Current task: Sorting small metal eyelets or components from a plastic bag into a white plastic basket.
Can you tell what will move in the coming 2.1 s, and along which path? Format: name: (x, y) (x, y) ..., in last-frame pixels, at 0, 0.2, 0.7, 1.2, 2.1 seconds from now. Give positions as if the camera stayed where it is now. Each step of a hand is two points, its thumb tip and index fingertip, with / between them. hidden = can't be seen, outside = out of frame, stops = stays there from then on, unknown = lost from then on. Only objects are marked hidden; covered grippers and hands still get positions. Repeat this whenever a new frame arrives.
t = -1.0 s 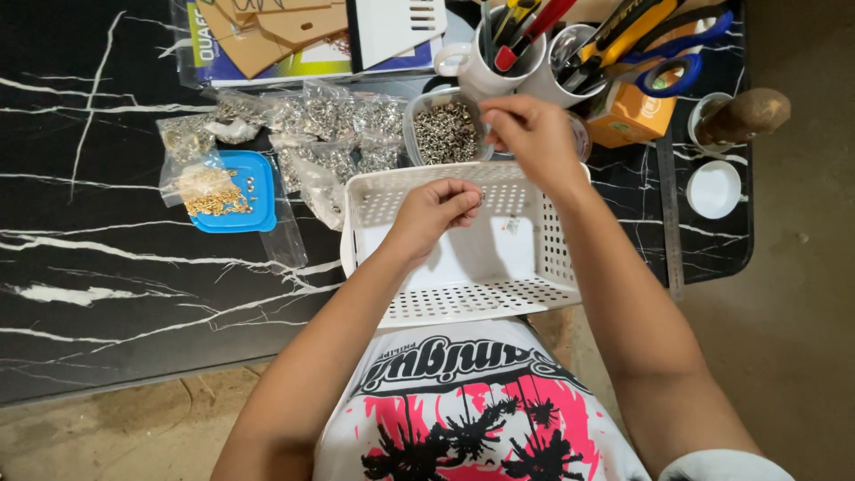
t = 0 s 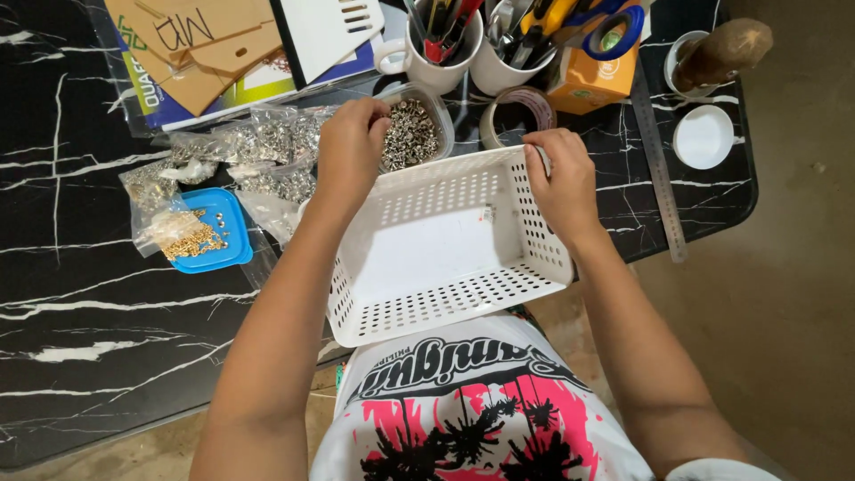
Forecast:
left hand: (387, 119)/(384, 112) (386, 115)/(379, 99) (499, 200)/(499, 197) (510, 217)/(513, 215) (389, 125)/(387, 117)

